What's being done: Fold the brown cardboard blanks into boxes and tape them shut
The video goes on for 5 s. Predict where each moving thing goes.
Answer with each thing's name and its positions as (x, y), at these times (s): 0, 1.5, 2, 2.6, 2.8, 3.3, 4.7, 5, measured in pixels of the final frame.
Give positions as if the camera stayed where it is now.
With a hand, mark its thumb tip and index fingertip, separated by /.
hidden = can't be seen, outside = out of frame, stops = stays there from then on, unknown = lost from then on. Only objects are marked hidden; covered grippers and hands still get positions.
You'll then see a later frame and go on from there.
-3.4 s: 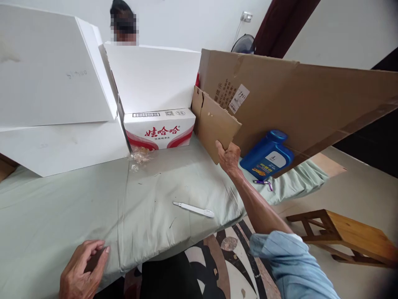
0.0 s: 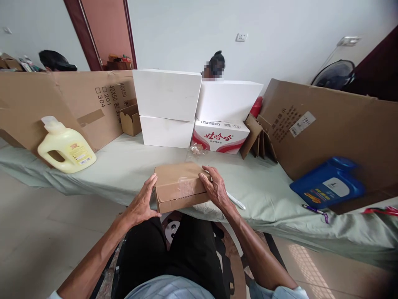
white utility knife: (235, 200) (218, 197) (209, 197) (239, 188) (227, 193) (240, 203) stops
strip of clear tape: (184, 184) (188, 181) (189, 181) (186, 177) (183, 179) (177, 179) (184, 179) (184, 181)
left hand: (162, 211)/(156, 176) (163, 204)/(160, 171) (165, 204)/(162, 171) (162, 204)/(156, 172) (160, 206)/(154, 173) (155, 207)/(146, 170) (166, 189)/(167, 173) (173, 183)/(176, 173)
right hand: (200, 173)/(199, 168) (219, 197)/(213, 194) (212, 200)/(205, 199) (235, 189)/(233, 190) (229, 192)/(228, 196) (215, 195)/(212, 183) (193, 200)/(196, 198) (194, 200)/(196, 198)

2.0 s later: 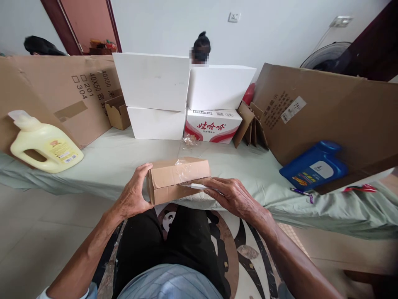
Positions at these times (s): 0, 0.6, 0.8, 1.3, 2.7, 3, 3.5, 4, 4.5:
small brown cardboard box: (179, 181) (177, 180) (176, 181) (169, 184) (173, 183) (172, 183) (173, 181) (172, 182) (172, 185)
white utility knife: (201, 188) (231, 176) (220, 182) (232, 192) stops
strip of clear tape: (182, 173) (178, 168) (175, 170) (169, 171) (175, 171) (175, 172) (177, 171) (178, 171) (176, 174)
left hand: (158, 197)/(152, 164) (155, 198)/(147, 166) (153, 200)/(144, 167) (148, 200)/(136, 164) (157, 183)/(158, 166) (164, 176)/(167, 165) (175, 171)/(174, 165) (180, 173)/(179, 160) (178, 163)/(174, 167)
right hand: (204, 190)/(198, 189) (228, 177)/(225, 179) (222, 180)/(222, 184) (208, 184)/(204, 173) (185, 192)/(188, 189) (186, 191)/(188, 189) (185, 190)/(188, 188) (184, 190)/(186, 189) (184, 193)/(187, 191)

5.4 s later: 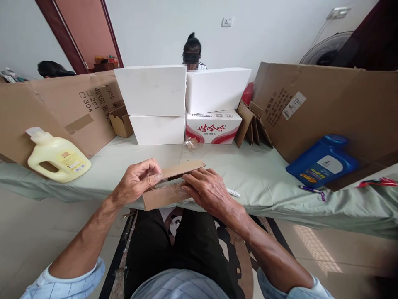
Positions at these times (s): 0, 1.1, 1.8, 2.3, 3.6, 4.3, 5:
left hand: (162, 173)/(157, 179) (164, 188)/(164, 190) (165, 185)/(163, 187) (165, 187)/(163, 188) (166, 189)/(163, 193) stops

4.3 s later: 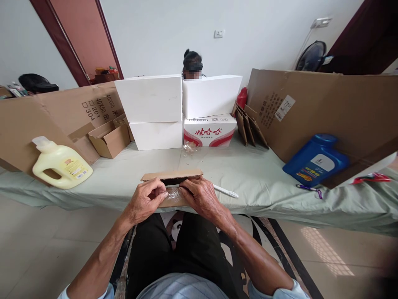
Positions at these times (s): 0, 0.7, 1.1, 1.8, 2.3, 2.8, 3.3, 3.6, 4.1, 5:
small brown cardboard box: (173, 189) (174, 188) (174, 188) (174, 188) (174, 187) (174, 187) (173, 184) (171, 181) stops
strip of clear tape: (173, 194) (172, 193) (172, 192) (172, 193) (171, 195) (169, 196) (190, 236) (174, 196) (173, 184) (174, 186)
left hand: (165, 191)/(163, 195) (165, 190)/(163, 194) (165, 190)/(163, 194) (165, 192)/(162, 195) (165, 191)/(162, 197) (163, 195)/(165, 200) (174, 226)/(176, 236) (161, 195)/(160, 197) (164, 182)/(161, 184) (170, 182)/(164, 182)
right hand: (181, 187)/(182, 193) (181, 186)/(182, 192) (180, 185)/(181, 191) (181, 187)/(181, 192) (182, 183)/(182, 189) (182, 183)/(182, 188) (181, 177)/(182, 183) (180, 172)/(178, 176) (179, 178)/(177, 168) (178, 179)/(181, 183)

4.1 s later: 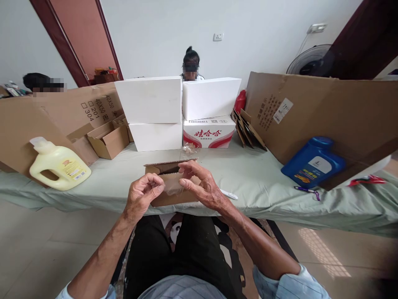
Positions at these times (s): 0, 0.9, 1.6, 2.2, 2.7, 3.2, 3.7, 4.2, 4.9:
strip of clear tape: (173, 186) (174, 188) (176, 180) (204, 157) (199, 164) (198, 165) (203, 162) (199, 161) (201, 163)
left hand: (164, 184)/(161, 186) (171, 184)/(165, 184) (170, 185)/(165, 183) (171, 189)/(168, 191) (171, 189)/(168, 191) (170, 189)/(171, 192) (166, 189)/(167, 189) stops
right hand: (180, 180)/(177, 170) (179, 181)/(181, 185) (186, 178)/(187, 185) (213, 157)/(213, 162) (209, 165)/(208, 168) (208, 167)/(207, 170) (210, 163)/(210, 166) (206, 163)/(206, 164) (206, 165)/(206, 162)

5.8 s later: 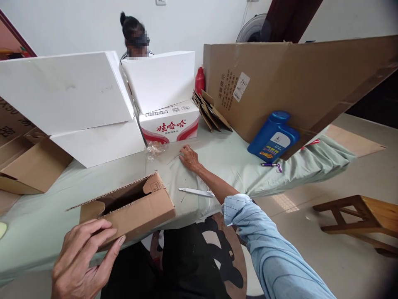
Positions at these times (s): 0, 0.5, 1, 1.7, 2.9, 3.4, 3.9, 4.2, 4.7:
small brown cardboard box: (127, 212) (127, 212) (128, 219) (123, 225) (128, 224) (118, 224) (117, 231) stops
left hand: (117, 231)/(119, 232) (111, 231)/(108, 224) (101, 244)/(88, 251) (79, 265)/(87, 232) (97, 271)/(90, 224) (84, 283)/(74, 233) (86, 286)/(75, 235) (89, 285)/(80, 237) (90, 287)/(81, 238)
right hand: (181, 156)/(179, 153) (186, 149)/(183, 146) (153, 214)/(149, 202) (163, 248)/(164, 249) (146, 262)/(158, 259) (144, 246)/(152, 250) (134, 280)/(142, 262) (136, 243)/(133, 232) (135, 249)/(138, 239)

